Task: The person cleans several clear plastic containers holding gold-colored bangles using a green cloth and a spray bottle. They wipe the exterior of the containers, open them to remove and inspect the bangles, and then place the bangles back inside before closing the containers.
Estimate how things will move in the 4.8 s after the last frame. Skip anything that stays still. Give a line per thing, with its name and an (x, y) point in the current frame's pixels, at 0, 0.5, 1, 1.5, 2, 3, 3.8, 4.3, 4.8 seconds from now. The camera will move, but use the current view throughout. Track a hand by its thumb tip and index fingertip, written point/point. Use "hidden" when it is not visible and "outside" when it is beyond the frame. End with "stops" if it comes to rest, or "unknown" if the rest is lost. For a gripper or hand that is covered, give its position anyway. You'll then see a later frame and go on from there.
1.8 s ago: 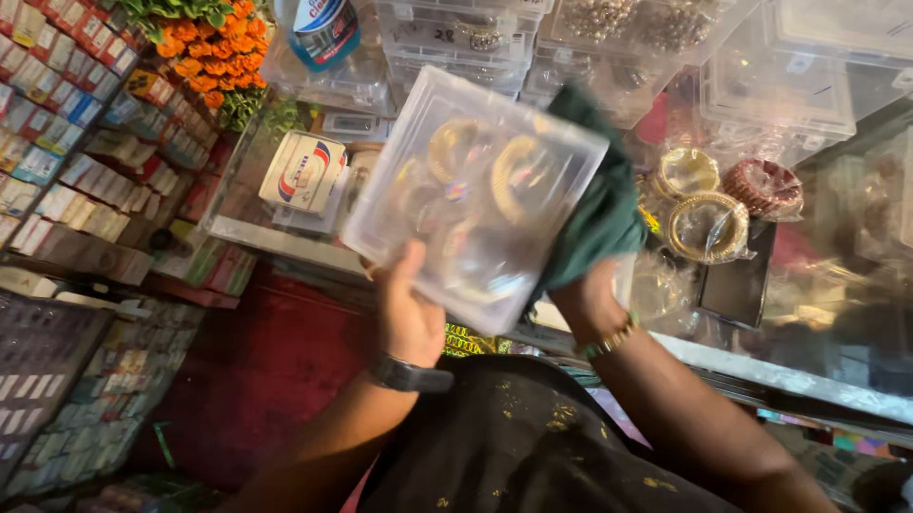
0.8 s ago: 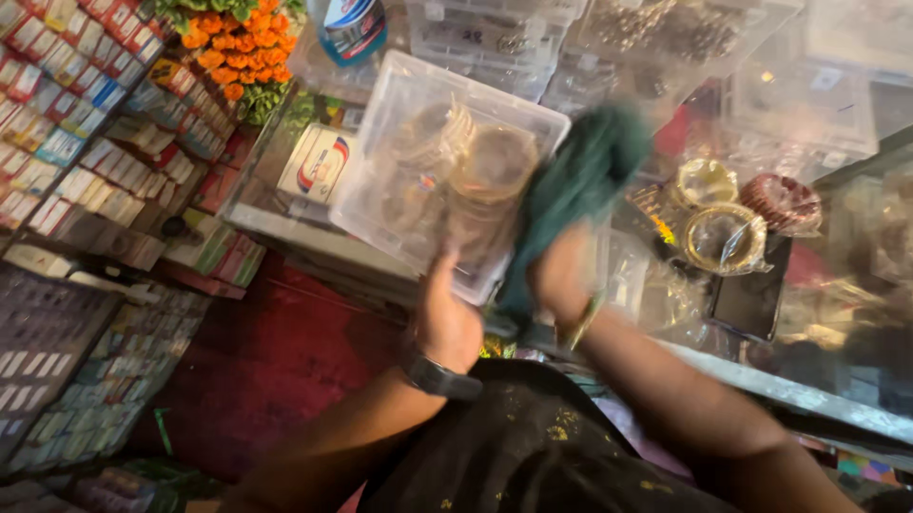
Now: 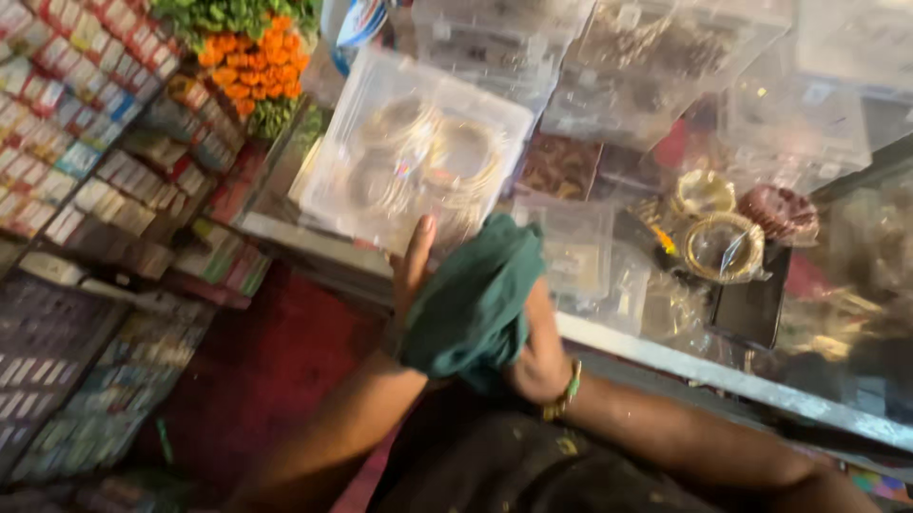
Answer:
clear plastic bangle box: (417, 160) (493, 241) (466, 252) (460, 218) (464, 207) stops
green cloth: (475, 304) (488, 186) (503, 174) (557, 190) (680, 225) (498, 250) stops
spray bottle with blue trigger head: (359, 26) (359, 26) (359, 26) (359, 26) (359, 26) (359, 26) (563, 173) (615, 301) (605, 306)
left hand: (439, 247)/(481, 232) (473, 273)/(449, 236) (487, 307)/(461, 263) (444, 273)/(391, 199) (432, 259)/(392, 194) (354, 84)/(278, 31) (499, 309)/(467, 242) (599, 407)/(596, 321) (534, 307)/(518, 251)
right hand: (497, 315)/(500, 276) (458, 226)/(462, 172) (517, 199)/(513, 148) (613, 195)/(615, 160) (788, 188)/(741, 173) (425, 234)/(424, 175) (543, 154)/(608, 41) (591, 248)/(550, 186) (574, 256)/(559, 224)

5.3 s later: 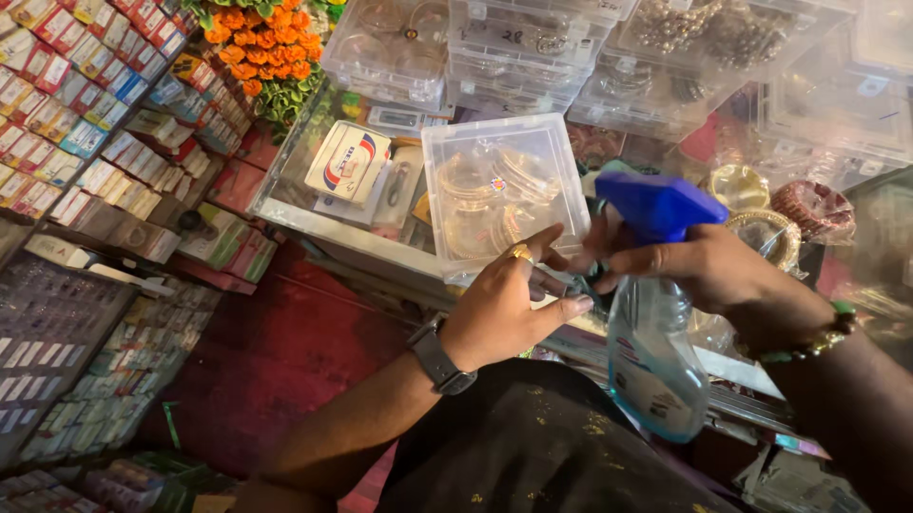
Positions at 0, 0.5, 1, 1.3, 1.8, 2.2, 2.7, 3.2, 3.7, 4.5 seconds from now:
clear plastic bangle box: (505, 192) (505, 192) (505, 192) (505, 192) (505, 192) (489, 193) (503, 200) (564, 204) (586, 215) (583, 194)
green cloth: (592, 271) (592, 271) (592, 271) (592, 271) (625, 222) (552, 189) (514, 195) (602, 184) (662, 193) (545, 168)
spray bottle with blue trigger head: (655, 313) (678, 312) (616, 260) (362, 77) (342, 63) stops
left hand: (585, 307)/(558, 226) (591, 322)/(574, 236) (589, 345)/(579, 232) (390, 113)/(327, 26) (367, 94)/(316, 36) (433, 223)/(400, 168) (464, 229)/(452, 178) (513, 241)/(495, 162) (539, 261)/(510, 183) (521, 237)/(511, 168)
right hand: (617, 271)/(598, 213) (638, 254)/(627, 227) (594, 194)/(565, 165) (454, 103)/(456, 8) (589, 256)/(595, 204) (572, 170)/(578, 120) (542, 178)/(555, 128) (601, 172)/(587, 123) (637, 198)/(651, 148) (529, 221)/(528, 157)

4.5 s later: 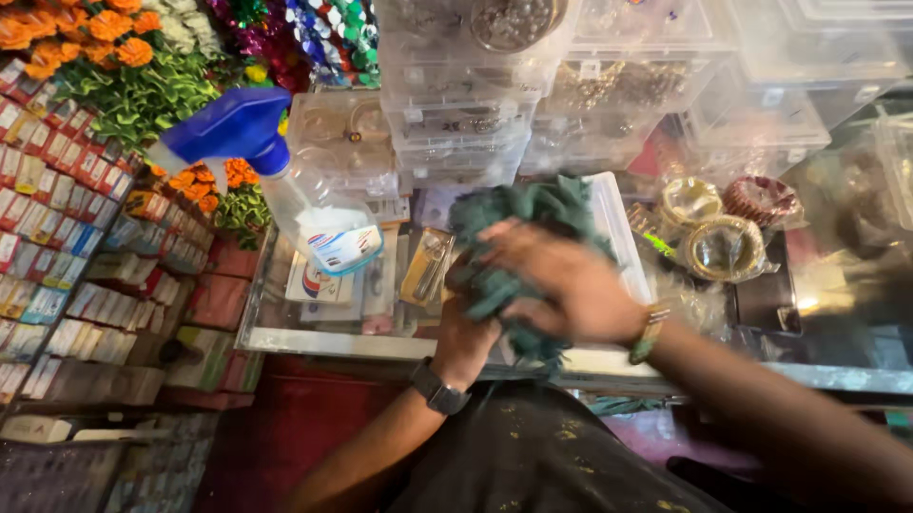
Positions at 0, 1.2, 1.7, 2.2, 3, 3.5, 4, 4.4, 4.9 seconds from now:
clear plastic bangle box: (556, 249) (556, 267) (549, 266) (550, 263) (553, 253) (555, 256) (561, 256) (571, 253) (583, 243)
green cloth: (521, 256) (592, 233) (574, 229) (563, 225) (556, 316) (509, 271) (612, 265) (502, 293) (539, 260)
left hand: (513, 306)/(486, 243) (513, 312)/(487, 244) (522, 311)/(491, 248) (524, 312)/(499, 253) (501, 296)/(477, 242) (497, 292)/(492, 255) (517, 303)/(483, 242) (527, 306)/(503, 270) (545, 318)/(489, 249)
right hand: (518, 295)/(500, 240) (568, 251)/(579, 195) (537, 258)/(557, 178) (557, 232)/(551, 176) (559, 396)/(551, 322) (528, 287)/(512, 227) (622, 265)/(609, 216) (495, 319)/(466, 267) (523, 243)/(531, 212)

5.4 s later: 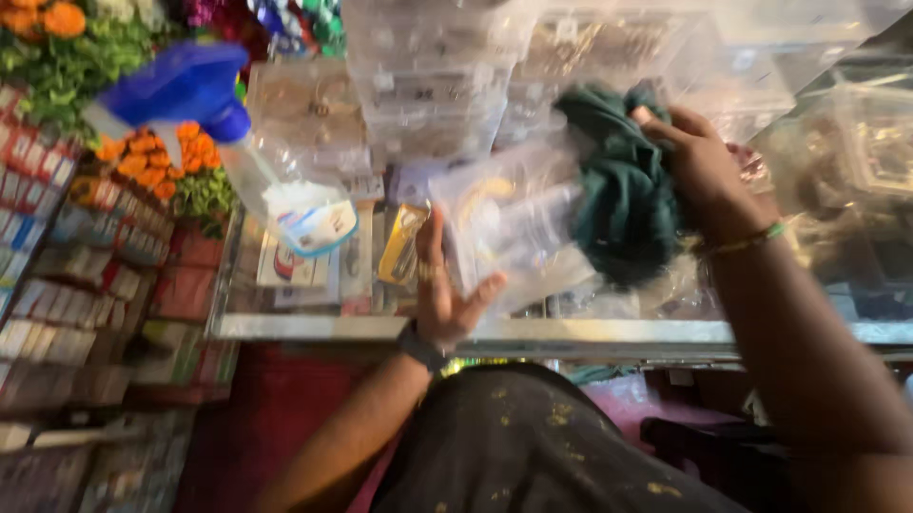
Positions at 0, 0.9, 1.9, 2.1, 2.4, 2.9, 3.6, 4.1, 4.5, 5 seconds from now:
clear plastic bangle box: (516, 228) (513, 198) (518, 202) (512, 212) (532, 211) (532, 207) (525, 208) (521, 217) (498, 214) (502, 228)
green cloth: (621, 185) (494, 186) (569, 268) (580, 169) (496, 244) (454, 242) (509, 327) (463, 204) (550, 202) (548, 162)
left hand: (504, 277)/(438, 209) (453, 207)/(443, 188) (478, 227)/(431, 181) (488, 235)/(433, 190) (490, 241)/(444, 195) (496, 255)/(468, 222) (459, 209)/(420, 173) (441, 207)/(439, 188) (449, 209)/(428, 187) (476, 222)/(439, 191)
right hand: (629, 125)/(613, 126) (508, 225)/(519, 165) (591, 242)/(579, 213) (562, 190)/(589, 135) (532, 248)/(510, 202) (507, 253)/(472, 208) (546, 324)/(520, 313) (491, 251)/(484, 195) (578, 228)/(577, 195) (555, 183)/(554, 121)

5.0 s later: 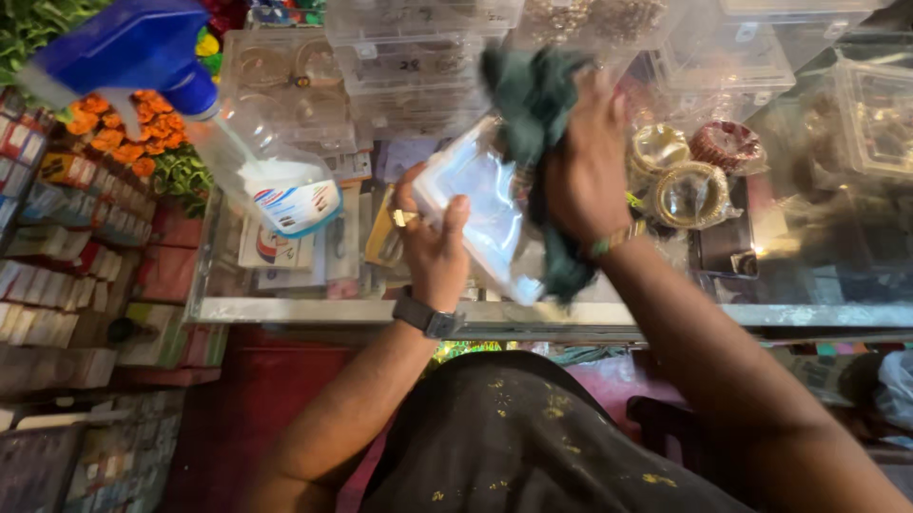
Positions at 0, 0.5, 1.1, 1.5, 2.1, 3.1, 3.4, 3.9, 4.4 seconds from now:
clear plastic bangle box: (492, 207) (513, 205) (520, 210) (487, 196) (485, 212) (499, 201) (503, 203) (499, 202) (513, 205)
green cloth: (539, 135) (507, 257) (488, 255) (616, 243) (522, 123) (572, 143) stops
left hand: (464, 199)/(425, 166) (436, 204)/(431, 190) (443, 204)/(433, 186) (423, 220)/(402, 208) (545, 362)/(547, 330) (466, 284)/(470, 229) (465, 279)/(471, 219) (469, 266)/(466, 216) (471, 283)/(488, 237)
right hand: (547, 158)/(545, 92) (551, 274)/(534, 222) (538, 274)/(494, 224) (640, 227)/(644, 188) (523, 137)/(522, 102) (547, 278)/(551, 219) (543, 276)/(584, 257) (562, 270)/(572, 278) (589, 258)/(607, 260)

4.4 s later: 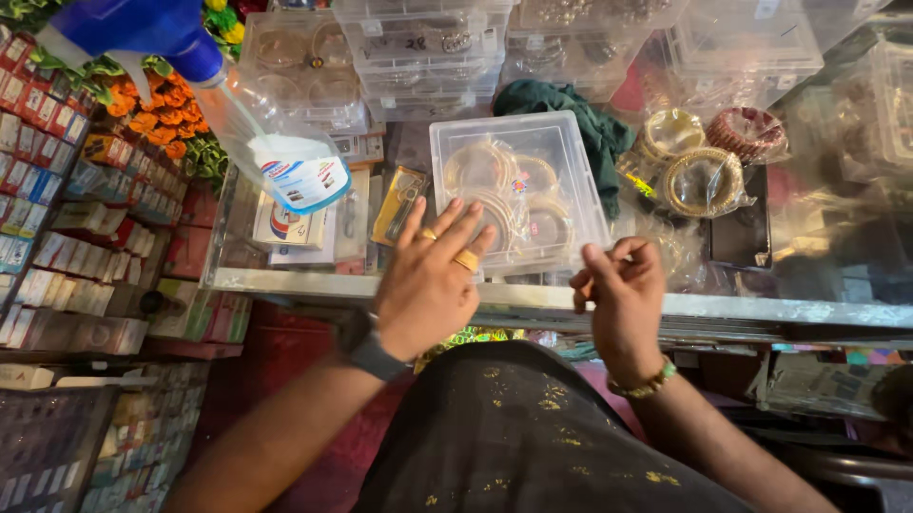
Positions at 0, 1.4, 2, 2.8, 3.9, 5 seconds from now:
gold bangle set in plastic wrap: hidden (513, 141) (508, 145) (490, 190) (438, 194) (419, 261)
left hand: (472, 271)/(491, 224) (492, 135)/(488, 104) (496, 137)/(488, 123) (483, 141)/(440, 94) (427, 174)/(400, 151) (426, 213)/(412, 180)
right hand: (597, 249)/(616, 252) (550, 133)/(560, 132) (536, 163)/(528, 133) (523, 169)/(560, 123) (450, 176)/(461, 150) (486, 165)/(501, 144)

